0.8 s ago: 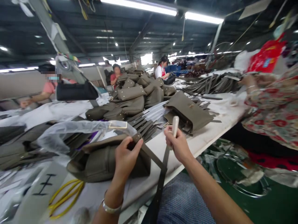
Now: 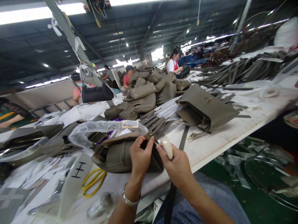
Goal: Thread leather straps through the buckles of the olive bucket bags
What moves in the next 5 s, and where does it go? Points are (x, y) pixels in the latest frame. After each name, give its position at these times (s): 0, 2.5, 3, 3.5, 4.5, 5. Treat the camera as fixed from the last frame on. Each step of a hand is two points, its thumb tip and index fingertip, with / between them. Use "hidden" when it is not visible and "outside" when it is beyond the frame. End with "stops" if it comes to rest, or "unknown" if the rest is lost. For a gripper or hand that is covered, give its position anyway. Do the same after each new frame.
olive bucket bag: (123, 154) (90, 131) stops
olive bucket bag: (205, 109) (199, 101) (128, 138) (130, 146) (141, 157) (142, 159)
white-handled awl: (167, 148) (156, 159) (172, 139) (182, 139) stops
left hand: (151, 138)/(149, 146) (205, 83)/(191, 88) (141, 135)/(141, 140) (145, 159)/(145, 157) (143, 142)/(146, 128) (172, 114)/(171, 116)
right hand: (158, 147)/(157, 149) (165, 161)/(158, 156) (178, 138)/(176, 133) (152, 133)/(150, 120) (159, 144)/(152, 133) (178, 142)/(173, 139)

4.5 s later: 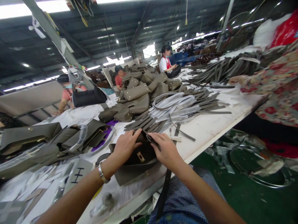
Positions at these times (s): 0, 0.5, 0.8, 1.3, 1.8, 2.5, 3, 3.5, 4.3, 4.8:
plastic-wrapped olive leather strap: hidden hidden (178, 106) (163, 102) (170, 114) (207, 141) (170, 132) (136, 139) (151, 136) (152, 128)
left hand: (139, 143)/(141, 130) (164, 117)/(163, 118) (175, 109)/(173, 107) (161, 85)/(161, 90) (165, 117)/(172, 132) (195, 151)/(190, 158) unknown
right hand: (153, 145)/(147, 135) (170, 142)/(166, 139) (183, 149)/(177, 146) (185, 135)/(177, 134) (164, 114)/(163, 114) (236, 118)/(219, 118) (274, 127)/(266, 129) (195, 128)/(192, 129) (185, 124)/(181, 124) (188, 122)/(186, 119)

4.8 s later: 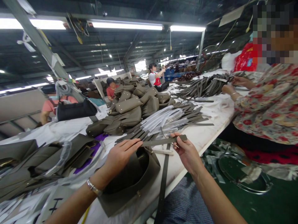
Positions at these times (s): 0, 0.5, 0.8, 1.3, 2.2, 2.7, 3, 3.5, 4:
plastic-wrapped olive leather strap: (144, 144) (142, 147) (141, 146) (141, 148) (117, 159) (132, 155) (140, 146) (141, 147) (141, 151)
left hand: (133, 150)/(142, 144) (138, 153)/(141, 145) (135, 153)/(138, 144) (135, 153)/(138, 145) (107, 164)/(114, 151) (130, 153)/(133, 155) (140, 146)/(137, 154) (140, 148)/(136, 155) (140, 153)/(132, 159)
right hand: (178, 137)/(176, 135) (176, 138)/(174, 135) (177, 139)/(176, 136) (176, 141)/(175, 138) (165, 145)/(165, 141) (153, 146)/(153, 142) (149, 144)/(147, 138) (147, 152)/(140, 148) (145, 153)/(144, 148)

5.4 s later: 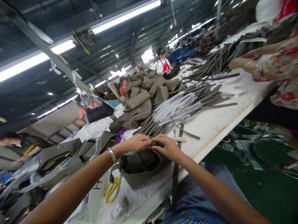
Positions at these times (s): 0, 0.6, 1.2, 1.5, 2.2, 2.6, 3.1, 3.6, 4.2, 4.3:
white-handled awl: (179, 139) (179, 139) (179, 139) (179, 139) (179, 139) (179, 139) (179, 139) (179, 139) (168, 139) (167, 139)
plastic-wrapped olive leather strap: (153, 143) (151, 141) (155, 148) (125, 156) (125, 154) (124, 155) (122, 155) (120, 157) stops
left hand: (151, 142)/(146, 149) (148, 143)/(150, 140) (150, 149)/(157, 144) (159, 156)/(157, 149) (154, 153)/(153, 148) (155, 151)/(151, 146) (156, 155)/(152, 152) (154, 156)/(151, 153) stops
right hand: (152, 147)/(151, 142) (153, 145)/(155, 143) (158, 149)/(158, 148) (158, 152)/(159, 151) (183, 146)/(182, 146) (162, 149)/(161, 147) (159, 151)/(159, 153) (158, 152)/(159, 152) (173, 141)/(171, 139) (170, 139)/(171, 139)

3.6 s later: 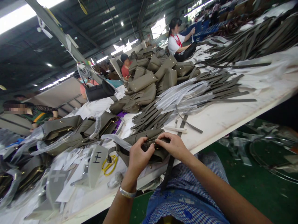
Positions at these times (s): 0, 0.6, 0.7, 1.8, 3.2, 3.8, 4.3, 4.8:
white-handled awl: (176, 129) (169, 128) (169, 128) (168, 142) (164, 146) (169, 142) (171, 146) (166, 140)
left hand: (153, 144)/(150, 141) (152, 143)/(149, 140) (152, 142)/(149, 140) (152, 143)/(149, 140) (150, 147)/(149, 143) (150, 146)/(146, 150) (151, 146)/(147, 151) (153, 147)/(148, 152)
right hand: (157, 140)/(158, 141) (173, 131)/(172, 129) (171, 129)/(172, 129) (156, 145)/(156, 150) (153, 147)/(155, 153) (157, 144)/(158, 151) (161, 144)/(158, 143) (158, 143)/(158, 141)

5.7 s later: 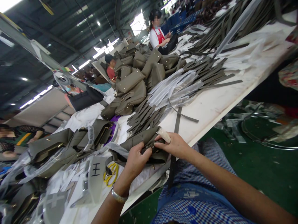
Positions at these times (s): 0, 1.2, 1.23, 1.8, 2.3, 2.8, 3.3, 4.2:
white-handled awl: (164, 135) (176, 157) (177, 163) (169, 157) (172, 158) (159, 114) hidden hidden
plastic-wrapped olive leather strap: (117, 149) (115, 153) (115, 153) (113, 156) (115, 158) (128, 142) (124, 132) (112, 121)
left hand: (150, 148)/(148, 154) (152, 151)/(148, 157) (152, 151)/(148, 158) (153, 154)/(147, 161) (157, 160)/(155, 164) (142, 147)/(138, 136) (124, 138)/(122, 129) (89, 139)/(95, 149)
right hand: (155, 144)/(155, 142) (168, 152)/(163, 153) (168, 154)/(163, 154) (156, 160)/(159, 166) (157, 162)/(163, 169) (153, 120)/(155, 115) (126, 138)/(137, 139) (125, 99)/(131, 93)

